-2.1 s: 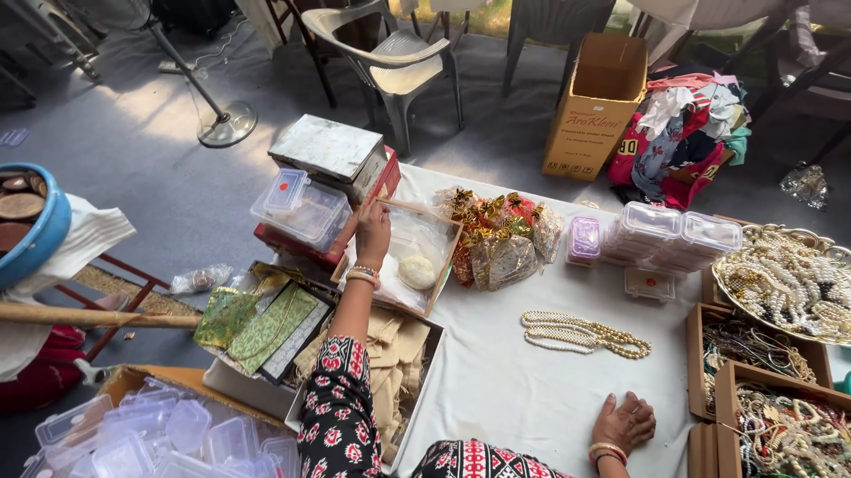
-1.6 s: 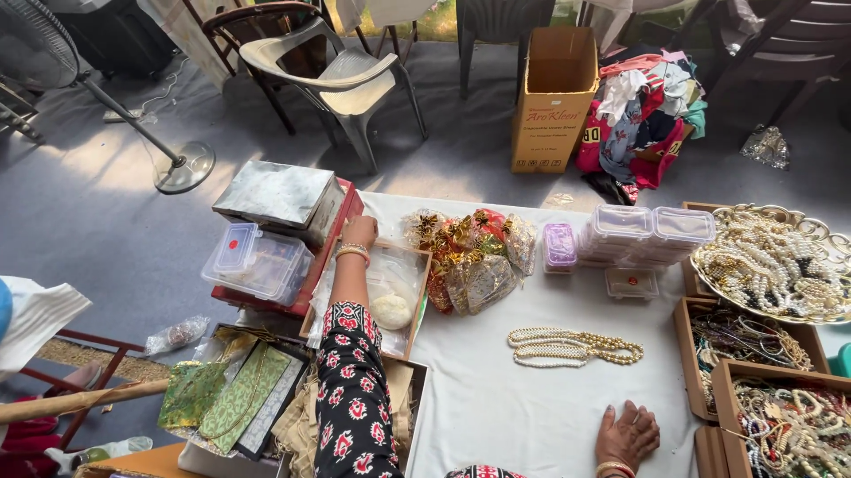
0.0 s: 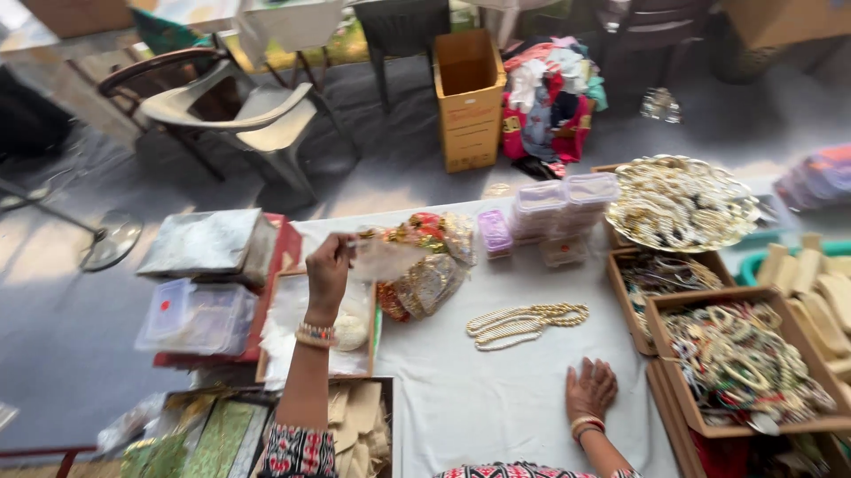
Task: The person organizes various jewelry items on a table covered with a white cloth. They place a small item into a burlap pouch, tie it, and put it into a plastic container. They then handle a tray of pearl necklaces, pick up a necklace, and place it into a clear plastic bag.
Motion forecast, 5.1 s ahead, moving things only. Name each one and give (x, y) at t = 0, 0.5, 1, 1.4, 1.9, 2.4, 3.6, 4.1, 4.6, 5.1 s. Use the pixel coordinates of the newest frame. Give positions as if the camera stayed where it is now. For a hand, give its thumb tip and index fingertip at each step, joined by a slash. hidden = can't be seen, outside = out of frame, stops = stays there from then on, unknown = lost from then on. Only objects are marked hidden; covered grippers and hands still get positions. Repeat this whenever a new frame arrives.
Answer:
pearl necklace strands: (525, 323) (525, 323) (525, 323) (525, 323) (525, 323) (525, 323) (522, 320) (522, 317) (527, 299) (537, 328)
small clear plastic bag: (384, 259) (561, 390) (558, 400) (558, 397) (533, 386) (535, 380) (541, 384) stops
left hand: (349, 246)/(356, 240) (536, 387)/(532, 379) (535, 385)/(533, 381) (545, 381)/(521, 375) (520, 385)/(513, 377) (494, 411)/(488, 381) (519, 324)/(516, 310) (528, 321)/(522, 297) (537, 308)/(533, 290) (520, 294)/(509, 290)
right hand: (569, 370)/(585, 359) (541, 397)/(545, 374) (543, 400)/(547, 402) (524, 402)/(538, 399) (539, 380)/(528, 378) (559, 358)/(562, 356) (531, 330)/(533, 321) (542, 325)/(534, 315) (575, 289)/(548, 284) (564, 298)/(525, 299)

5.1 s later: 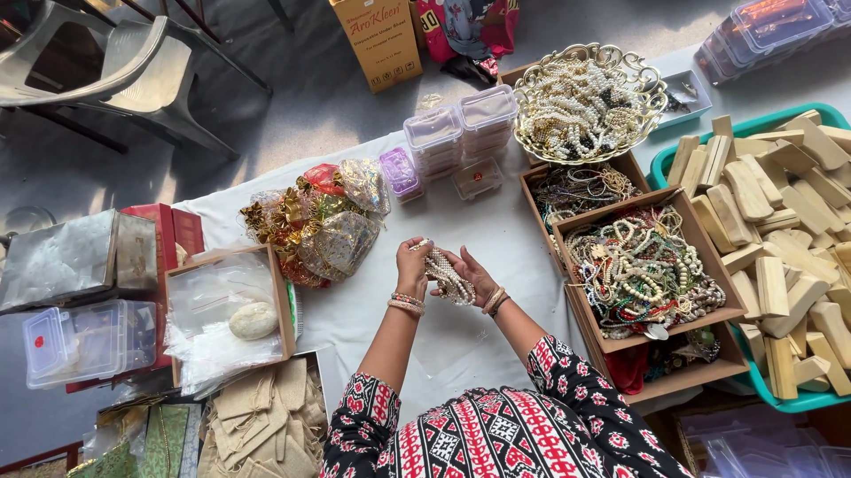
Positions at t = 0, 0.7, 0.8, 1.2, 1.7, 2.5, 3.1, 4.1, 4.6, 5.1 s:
pearl necklace strands: (447, 275) (475, 279) (479, 277) (483, 277) (483, 285) (470, 293) (476, 292) (448, 307) (444, 301) (444, 296)
small clear plastic bag: (447, 335) (443, 327) (441, 307) (421, 298) (413, 293) (411, 295) (409, 295) (400, 292) stops
left hand: (431, 241)/(422, 237) (428, 288)/(423, 279) (439, 304)/(431, 290) (433, 298)/(436, 275) (448, 309)/(441, 305) (442, 307)/(437, 307) (444, 310)/(439, 311) (428, 299)/(424, 304) (434, 304)/(431, 297) (435, 307)/(432, 301)
right hand: (462, 246)/(429, 249) (471, 274)/(461, 260) (477, 276)/(471, 260) (481, 289)/(486, 266) (477, 287)/(480, 270) (467, 293)/(470, 277) (472, 290)/(477, 274) (454, 314)/(447, 303) (449, 306)/(443, 288) (445, 292)/(436, 282)

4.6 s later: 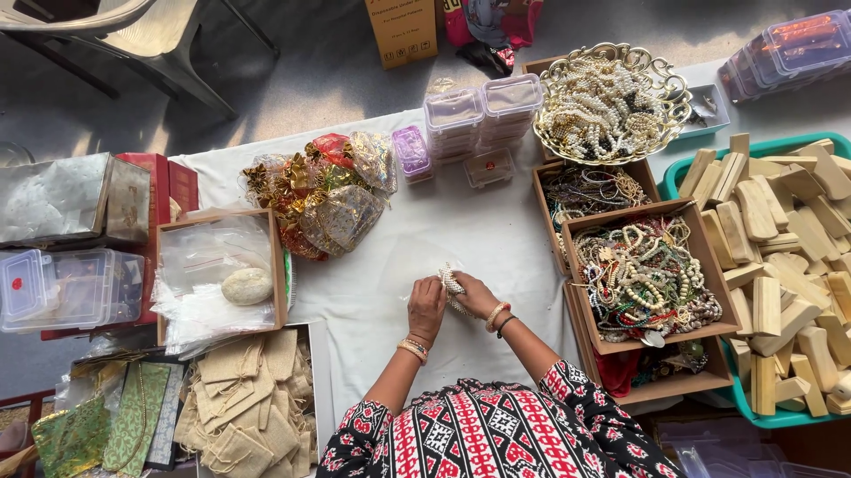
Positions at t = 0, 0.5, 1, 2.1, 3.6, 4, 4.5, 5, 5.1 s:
pearl necklace strands: (451, 287) (452, 282) (451, 288) (444, 278) (426, 276) (423, 273) (430, 277) (435, 270) (434, 270)
small clear plastic bag: (412, 274) (412, 278) (414, 281) (422, 276) (414, 279) (413, 276) (425, 278) (435, 269) (434, 270)
left hand: (444, 288)/(441, 281) (444, 292)/(441, 285) (446, 290)/(444, 284) (447, 292)/(443, 289) (440, 332)/(435, 302) (440, 333)/(433, 299) (426, 259)/(414, 241) (421, 240)/(421, 243) (421, 239)/(421, 240)
right hand: (455, 292)/(450, 274) (454, 277)/(445, 267) (457, 272)/(444, 272) (456, 300)/(460, 268) (448, 288)/(442, 276) (435, 283)/(432, 275) (445, 292)/(448, 282) (451, 274)/(449, 256) (449, 273)/(447, 251)

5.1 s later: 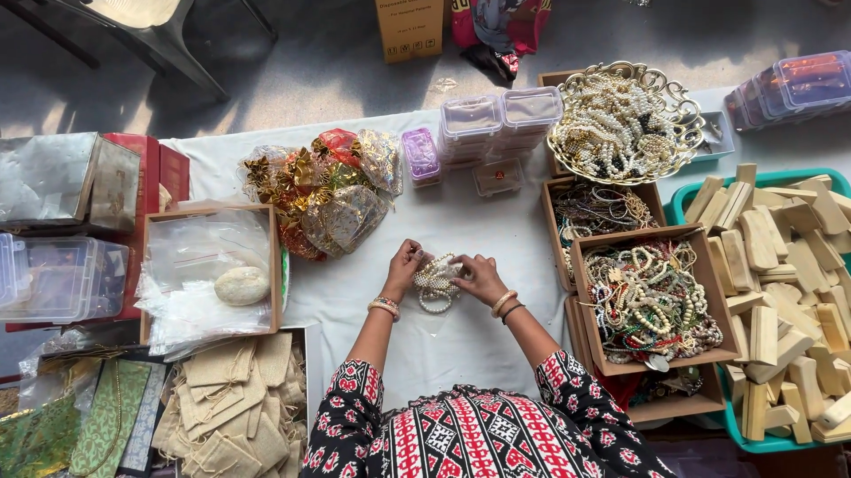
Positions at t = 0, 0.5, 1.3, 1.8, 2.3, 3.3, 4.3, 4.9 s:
pearl necklace strands: (435, 281) (430, 286) (417, 294) (422, 274) (422, 265) (426, 262) (432, 263) (441, 264)
small clear plastic bag: (435, 281) (429, 283) (418, 290) (421, 273) (423, 261) (426, 260) (432, 260) (439, 260)
left hand: (422, 249)/(422, 250) (430, 252)/(432, 251) (430, 253)/(432, 251) (411, 237)/(412, 238) (399, 238)/(401, 238) (397, 239)/(401, 241) (399, 240)/(392, 240) (413, 254)/(417, 240)
right hand: (450, 286)/(450, 264) (440, 282)/(444, 248) (434, 292)/(428, 245) (446, 253)/(452, 233) (453, 244)/(456, 244) (447, 247)/(441, 243) (455, 238)/(452, 232) (453, 257)/(451, 234)

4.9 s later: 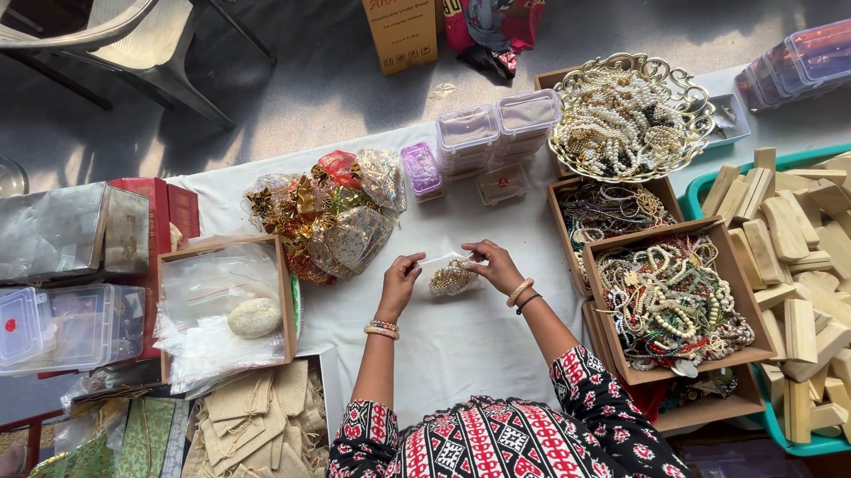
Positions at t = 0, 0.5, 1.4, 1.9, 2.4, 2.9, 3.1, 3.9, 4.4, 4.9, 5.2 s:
green and gold pouch: (56, 463) (56, 463) (56, 463) (56, 463) (56, 463) (73, 466) (91, 451) (169, 399) (374, 329) (389, 310) (388, 316)
left hand: (423, 269)/(426, 254) (424, 251)/(430, 253) (445, 273)/(431, 243) (427, 319)/(406, 291) (384, 396)/(380, 389) (102, 455)/outside (99, 463)/outside (165, 413)/(160, 380) (358, 326)/(370, 302) (359, 316)/(351, 306) (417, 330)/(409, 315)
right hand: (464, 268)/(460, 246) (470, 248)/(473, 248) (474, 244)/(473, 240) (477, 247)/(472, 241) (498, 279)/(503, 266) (502, 306)/(510, 291) (504, 307)/(513, 292) (481, 306)/(480, 299) (415, 321)/(400, 305) (427, 301)/(431, 287) (432, 299)/(437, 292)

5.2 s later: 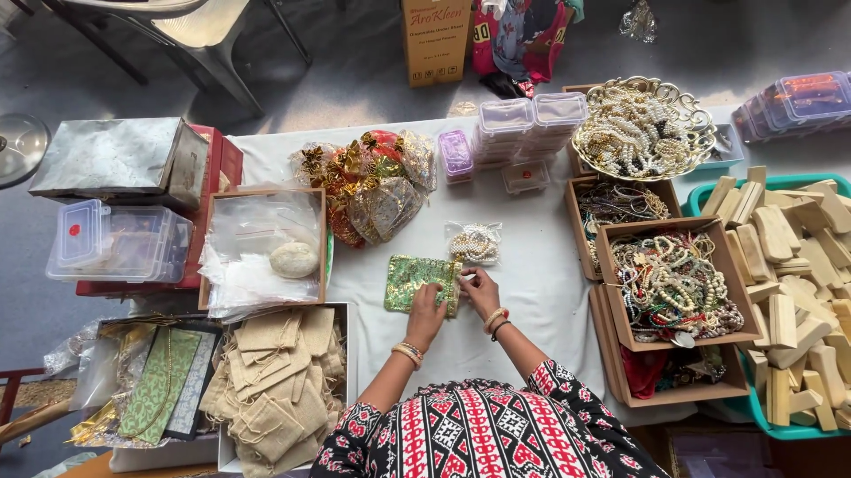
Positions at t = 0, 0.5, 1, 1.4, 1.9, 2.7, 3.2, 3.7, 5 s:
green and gold pouch: (422, 284) (429, 280) (434, 322) (448, 330) (448, 333) (449, 336) (457, 340) (463, 339) (200, 336)
silver and gold pouch: (114, 385) (114, 385) (114, 385) (114, 385) (125, 381) (107, 413) (394, 256) (426, 266) (426, 266)
left hand: (445, 302)/(439, 287) (457, 307)/(455, 295) (453, 324)/(448, 316) (371, 318)/(371, 316) (132, 414)/(109, 435) (60, 444)/(45, 425) (429, 275)/(427, 267) (467, 317)/(466, 297) (178, 387)/(142, 385)
right hand: (460, 277)/(464, 272) (486, 245)/(501, 217) (468, 320)/(456, 302) (463, 311)/(459, 300) (462, 312)/(467, 309) (462, 314)/(467, 312) (474, 324)/(471, 317) (482, 327)/(476, 318) (471, 307)/(467, 312)

